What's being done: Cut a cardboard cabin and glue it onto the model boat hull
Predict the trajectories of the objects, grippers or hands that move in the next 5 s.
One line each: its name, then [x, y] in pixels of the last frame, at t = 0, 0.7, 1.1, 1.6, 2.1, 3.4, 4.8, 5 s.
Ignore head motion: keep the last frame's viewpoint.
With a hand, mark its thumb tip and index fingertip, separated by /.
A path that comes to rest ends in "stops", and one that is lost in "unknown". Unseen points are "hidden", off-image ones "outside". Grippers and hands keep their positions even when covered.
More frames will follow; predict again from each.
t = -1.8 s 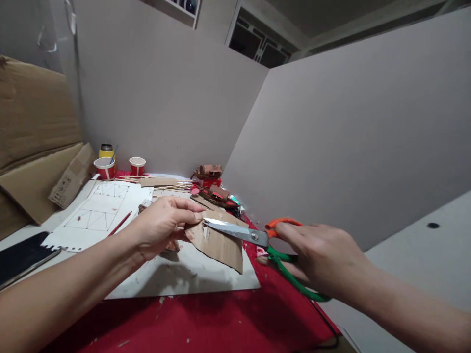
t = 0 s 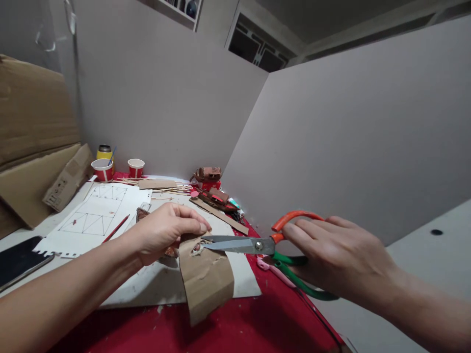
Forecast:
scissors with orange and green handles: [269, 246] [287, 247] [244, 261] [252, 262] [211, 264] [225, 269] [226, 236] [226, 236]
cardboard cabin piece: [207, 277] [214, 265] [208, 210] [200, 186] [203, 186] [190, 174] [175, 214] [167, 218]
left hand: [210, 231]/[210, 233] [204, 218]/[204, 218] [191, 198]/[190, 186] [188, 181]/[179, 170] [186, 189]/[181, 178] [183, 180]/[173, 170] [162, 225]/[158, 216] [155, 227]/[153, 215]
right hand: [279, 239]/[290, 242] [277, 255]/[288, 252] [254, 269]/[257, 268] [248, 268]/[256, 276] [229, 269]/[219, 279] [233, 275]/[239, 283] [192, 222]/[191, 228] [181, 229]/[180, 232]

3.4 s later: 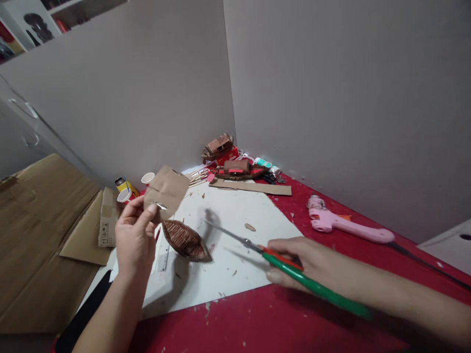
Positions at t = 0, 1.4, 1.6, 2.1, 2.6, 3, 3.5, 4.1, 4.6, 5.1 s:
scissors with orange and green handles: [265, 253] [257, 210] stops
cardboard cabin piece: [166, 191] [183, 225] [181, 229] [182, 235] [182, 236] [180, 237] [178, 234] [179, 237] [186, 240] [186, 242]
brown model boat hull: [185, 241] [185, 241] [185, 241] [185, 241] [185, 241] [185, 241] [185, 241] [191, 247] [193, 252] [196, 252]
left hand: [159, 203]/[149, 197] [172, 244]/[169, 235] [171, 245]/[168, 233] [171, 247]/[170, 239] [173, 250]/[173, 243] [171, 253]/[175, 244] [176, 249]/[179, 236] [177, 250]/[179, 240] [179, 253]/[180, 246] [181, 257]/[185, 250]
right hand: [262, 270]/[278, 273] [204, 224]/[205, 230] [200, 232]/[199, 236] [199, 238]/[196, 242] [197, 232]/[197, 233] [198, 234]/[196, 235] [195, 228]/[194, 229] [194, 234]/[191, 232] [202, 235]/[198, 235] [203, 232]/[199, 235]

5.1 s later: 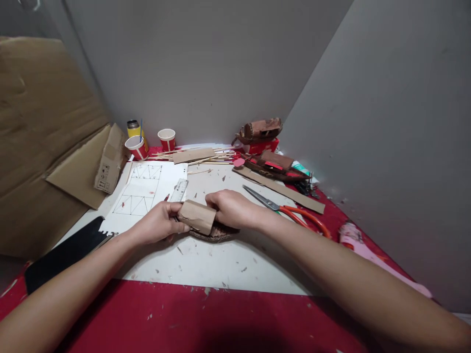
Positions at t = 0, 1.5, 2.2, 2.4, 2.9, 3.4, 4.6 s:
cardboard cabin piece: [197, 216] [217, 199] [220, 189] [215, 186] [239, 224] [236, 236] [210, 205]
brown model boat hull: [210, 231] [222, 221] [217, 217] [201, 216] [216, 246] [224, 258] [202, 228]
left hand: [190, 230]/[195, 225] [188, 212]/[181, 180] [205, 188]/[227, 188] [200, 186]/[219, 191] [214, 199]/[235, 218] [216, 206]/[243, 214] [210, 206]/[230, 217]
right hand: [218, 213]/[211, 214] [234, 208]/[233, 209] [234, 213]/[239, 210] [231, 223]/[238, 210] [263, 212]/[244, 188] [243, 228]/[229, 217] [262, 192]/[252, 191]

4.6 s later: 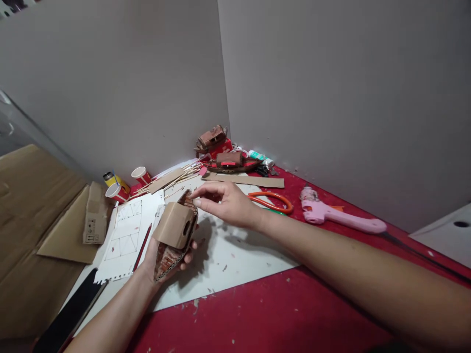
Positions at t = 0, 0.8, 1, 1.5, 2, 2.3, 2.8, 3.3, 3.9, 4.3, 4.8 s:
cardboard cabin piece: [175, 225] [182, 225] [187, 228] [193, 237] [191, 241] [192, 240] [184, 231] [180, 225] [183, 213] [206, 221] [216, 238]
brown model boat hull: [172, 247] [179, 248] [183, 250] [192, 263] [193, 264] [193, 264] [180, 254] [179, 248] [188, 235] [190, 227] [199, 246]
left hand: [175, 226]/[196, 228] [176, 220]/[198, 229] [177, 219]/[199, 232] [182, 223]/[204, 227] [183, 224]/[203, 225] [183, 224]/[203, 227] [170, 219]/[197, 231] [170, 218]/[191, 222] [169, 216]/[188, 213] [185, 229]/[188, 214] [177, 234]/[184, 215]
right hand: [194, 201]/[191, 203] [199, 193]/[195, 184] [187, 224]/[179, 192] [184, 257]/[172, 226] [185, 252]/[171, 233] [185, 251]/[171, 231] [191, 216]/[183, 189] [208, 209]/[201, 210] [200, 237]/[204, 242] [202, 241]/[205, 238] [225, 240]/[225, 241]

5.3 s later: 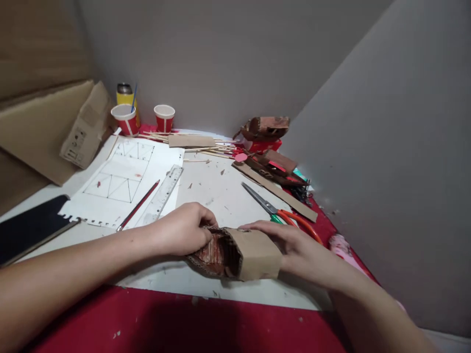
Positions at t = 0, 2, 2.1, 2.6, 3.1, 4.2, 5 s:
cardboard cabin piece: [255, 255] [237, 251] [242, 247] [284, 213] [247, 173] [220, 177] [229, 192]
brown model boat hull: [219, 254] [203, 269] [214, 270] [229, 252] stops
pink hot glue gun: [346, 255] [346, 255] [346, 255] [346, 255] [346, 255] outside [283, 264]
left hand: [207, 238]/[223, 243] [220, 248]/[218, 253] [223, 249]/[224, 252] [244, 210]/[233, 202] [256, 211]/[244, 200] [234, 204]/[222, 198] [233, 218]/[228, 210]
right hand: [251, 254]/[237, 233] [257, 241]/[242, 222] [264, 236]/[246, 220] [278, 224]/[276, 234] [370, 211]/[345, 212] outside/[447, 305] [279, 276]/[259, 271]

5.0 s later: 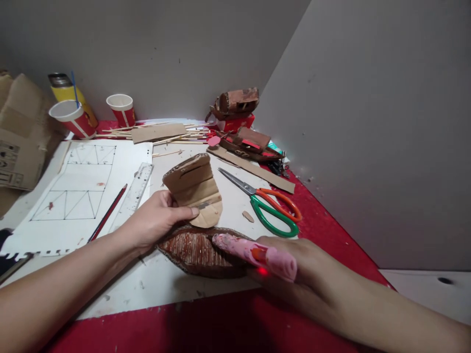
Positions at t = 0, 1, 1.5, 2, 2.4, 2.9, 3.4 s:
cardboard cabin piece: [195, 190] [197, 195] [197, 196] [198, 198] [210, 214] [246, 281] [271, 271]
brown model boat hull: [202, 252] [202, 252] [202, 252] [202, 252] [202, 252] [202, 252] [213, 258]
pink hot glue gun: [258, 256] [262, 256] [269, 259] [325, 241] [321, 245] hidden hidden
left hand: [204, 217]/[197, 210] [208, 218]/[206, 206] [204, 220]/[198, 215] [217, 215]/[215, 204] [220, 232]/[217, 221] [222, 246]/[226, 239] [202, 238]/[214, 231]
right hand: [256, 269]/[235, 269] [257, 264]/[241, 273] [261, 267]/[245, 271] [317, 252]/[310, 242] [344, 268]/[325, 235] [251, 237]/[244, 243] [240, 238]/[239, 242]

